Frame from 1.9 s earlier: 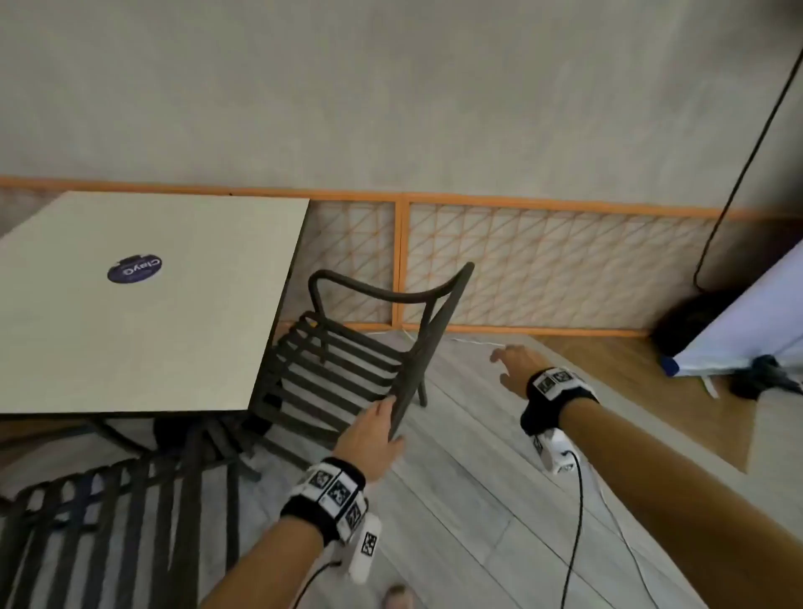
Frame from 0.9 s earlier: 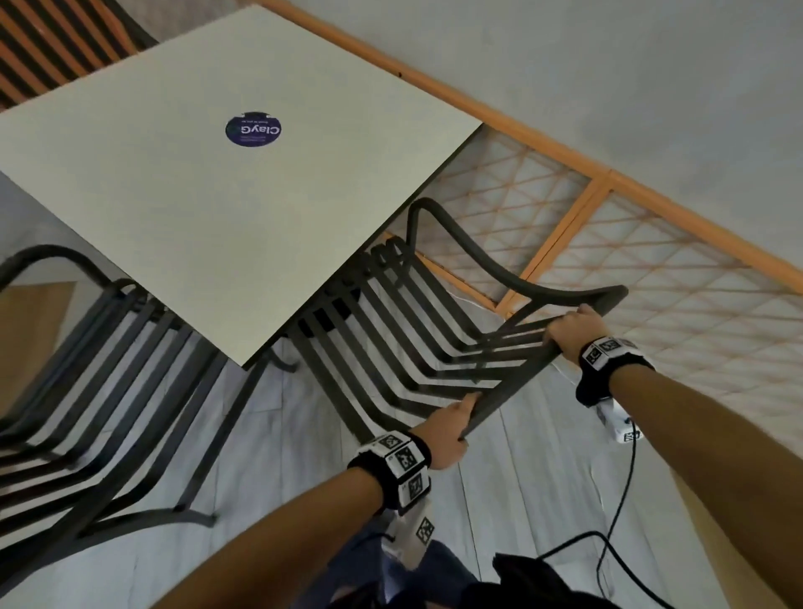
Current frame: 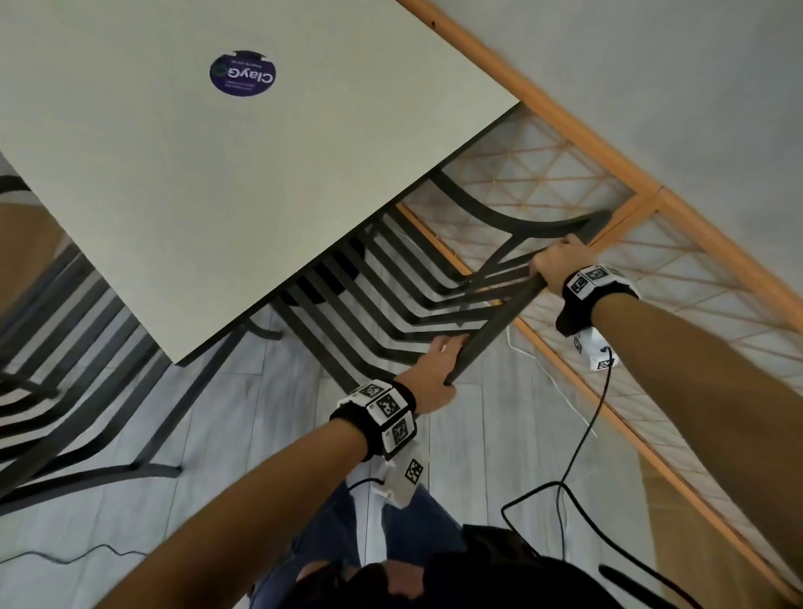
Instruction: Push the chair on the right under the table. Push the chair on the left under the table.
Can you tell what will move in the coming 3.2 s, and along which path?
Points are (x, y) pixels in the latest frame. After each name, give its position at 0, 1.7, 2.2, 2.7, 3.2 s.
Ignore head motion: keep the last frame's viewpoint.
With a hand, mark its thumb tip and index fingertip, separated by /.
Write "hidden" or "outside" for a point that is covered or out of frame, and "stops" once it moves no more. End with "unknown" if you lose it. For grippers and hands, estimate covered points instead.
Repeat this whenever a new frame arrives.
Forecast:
dark slatted armchair: (420, 295) (434, 311) stops
dark slatted armchair: (75, 383) (75, 383) outside (12, 357) (39, 330)
left hand: (452, 387)/(467, 336) outside outside outside outside
right hand: (540, 278)/(542, 282) outside outside outside outside

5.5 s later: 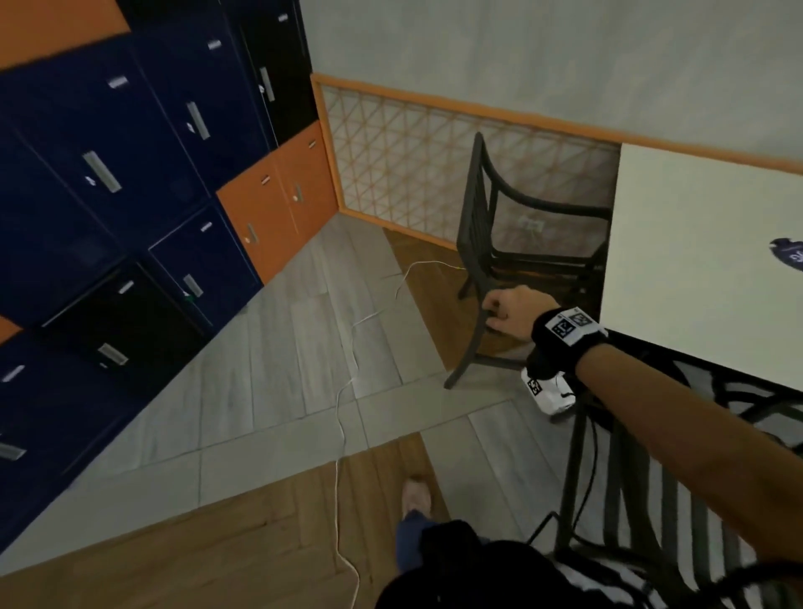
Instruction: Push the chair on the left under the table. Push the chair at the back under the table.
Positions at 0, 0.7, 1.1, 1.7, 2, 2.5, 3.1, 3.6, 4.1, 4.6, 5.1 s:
dark slatted armchair: (527, 257) (530, 257) (532, 256) (516, 266) (515, 264) (529, 253) (554, 258) (532, 259) (511, 272) (525, 261) (522, 268)

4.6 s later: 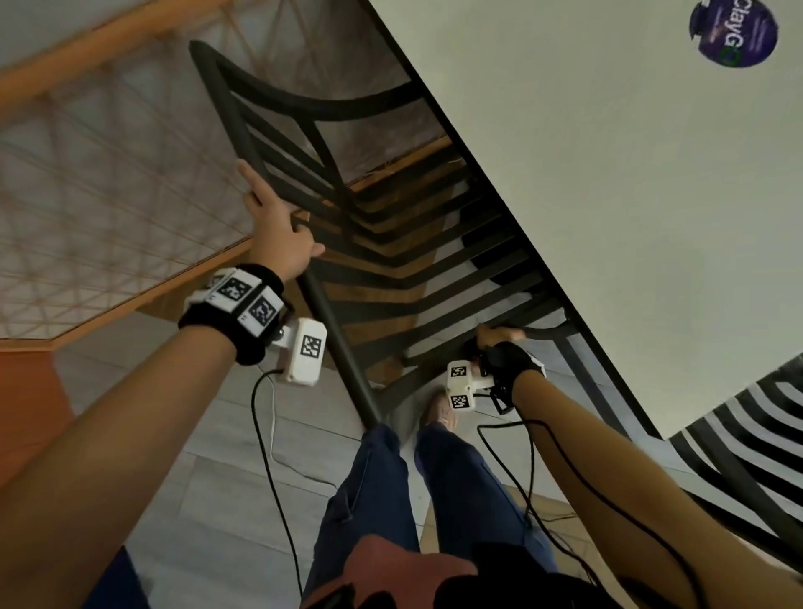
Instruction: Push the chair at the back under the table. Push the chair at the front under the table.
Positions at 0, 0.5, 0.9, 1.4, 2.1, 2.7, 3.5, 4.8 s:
dark slatted armchair: (753, 439) (753, 439) (753, 439) (753, 439) (753, 439) outside outside outside
dark slatted armchair: (370, 245) (375, 254) (371, 244) (371, 261) stops
left hand: (315, 236)/(245, 157) (317, 250)/(251, 174) (336, 264)/(303, 215) (543, 443)/(589, 450) outside/(799, 478) (765, 462)/(723, 464) (718, 461)/(688, 449) outside
right hand: (485, 326)/(491, 337) (491, 331)/(507, 341) (506, 376)/(534, 375) (635, 508)/(654, 497) outside outside outside outside

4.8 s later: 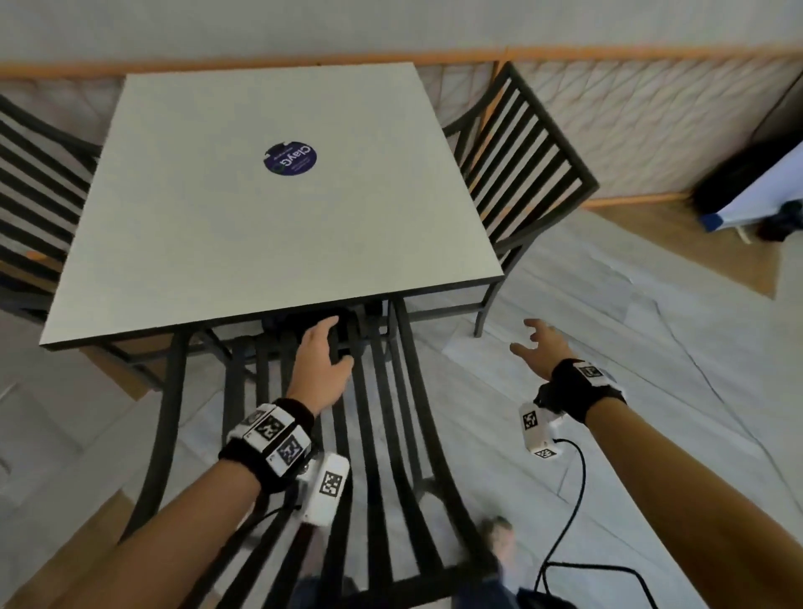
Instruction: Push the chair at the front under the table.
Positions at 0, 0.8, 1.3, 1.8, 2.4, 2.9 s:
dark slatted armchair: (514, 182) (514, 182) (514, 161) (497, 173) stops
left hand: (346, 357)/(335, 318) (552, 238)/(544, 210) (544, 214)/(526, 197) (532, 232)/(524, 228) (531, 237)/(529, 232) (538, 239)/(524, 228)
right hand: (510, 345)/(527, 325) (615, 196)/(616, 173) (580, 166)/(580, 144) (571, 170)/(571, 135) (575, 177)/(582, 141) (575, 176)/(584, 141)

